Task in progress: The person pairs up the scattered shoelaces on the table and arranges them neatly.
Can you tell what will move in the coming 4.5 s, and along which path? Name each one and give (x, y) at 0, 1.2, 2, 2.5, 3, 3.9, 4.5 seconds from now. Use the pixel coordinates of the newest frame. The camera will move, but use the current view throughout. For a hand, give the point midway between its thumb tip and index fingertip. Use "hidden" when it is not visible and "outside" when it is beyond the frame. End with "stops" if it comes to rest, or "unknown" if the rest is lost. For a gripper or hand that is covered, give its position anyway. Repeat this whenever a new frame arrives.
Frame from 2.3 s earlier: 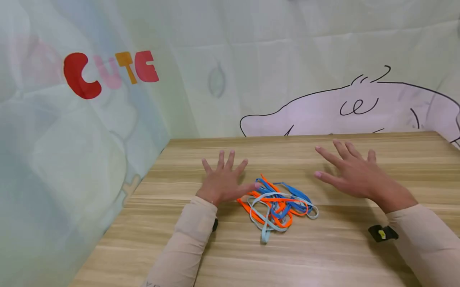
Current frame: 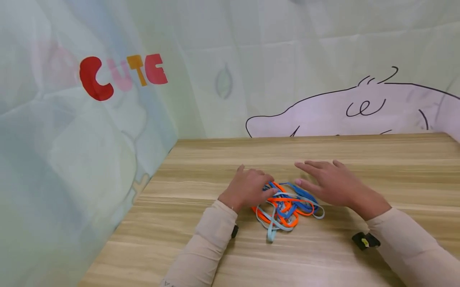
light blue shoelace: (283, 195) (284, 195) (285, 193) (284, 184) (283, 176) (282, 160) (281, 154)
left hand: (266, 185) (267, 194) (266, 196) (260, 193) (257, 183) (248, 165) (240, 161)
right hand: (286, 173) (282, 197) (290, 196) (288, 187) (292, 178) (297, 160) (305, 154)

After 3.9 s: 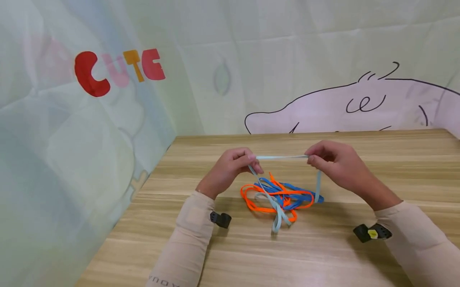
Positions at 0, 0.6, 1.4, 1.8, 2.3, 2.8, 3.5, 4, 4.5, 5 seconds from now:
light blue shoelace: (282, 157) (281, 151) (280, 148) (281, 146) (282, 142) (283, 141) (283, 140) (286, 143) (286, 145) (287, 149)
left hand: (247, 162) (239, 158) (229, 152) (225, 148) (221, 144) (219, 143) (215, 141) (219, 144) (218, 146) (214, 150)
right hand: (297, 157) (305, 151) (312, 145) (318, 142) (323, 140) (329, 137) (332, 138) (336, 138) (338, 140) (341, 145)

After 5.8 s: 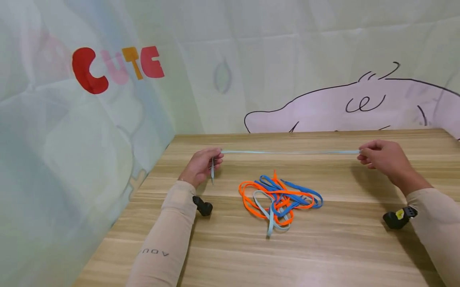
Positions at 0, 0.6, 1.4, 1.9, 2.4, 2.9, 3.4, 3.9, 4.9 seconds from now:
light blue shoelace: (289, 152) (291, 160) stops
left hand: (213, 150) (213, 151) (213, 150) (212, 152) (214, 155) (208, 163) (206, 166) (213, 160) (234, 170)
right hand: (349, 148) (350, 148) (354, 150) (355, 156) (356, 154) (357, 155) (360, 156) (356, 156) (320, 162)

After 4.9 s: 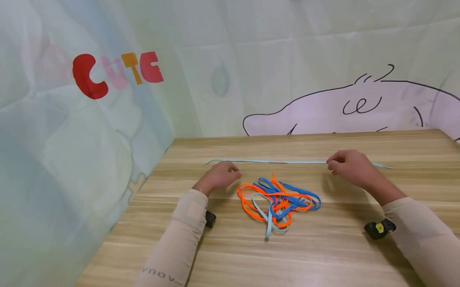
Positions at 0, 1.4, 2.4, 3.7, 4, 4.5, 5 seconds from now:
light blue shoelace: (270, 220) (270, 220) (270, 220) (270, 220) (270, 220) (285, 226) (291, 202)
left hand: (233, 172) (259, 183) (265, 188) (259, 203) (260, 210) (260, 204) (272, 190)
right hand: (317, 163) (286, 182) (287, 192) (290, 193) (289, 193) (287, 193) (284, 189)

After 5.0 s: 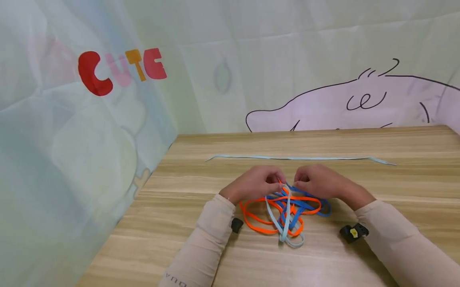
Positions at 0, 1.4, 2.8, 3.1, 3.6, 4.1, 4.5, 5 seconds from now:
light blue shoelace: (287, 195) (287, 168) (281, 150) (282, 146) (281, 146) (282, 143) (280, 143) (275, 143)
left hand: (273, 185) (269, 166) (247, 150) (244, 150) (239, 146) (233, 143) (229, 141) (223, 140)
right hand: (285, 185) (281, 176) (299, 157) (303, 148) (306, 143) (310, 139) stops

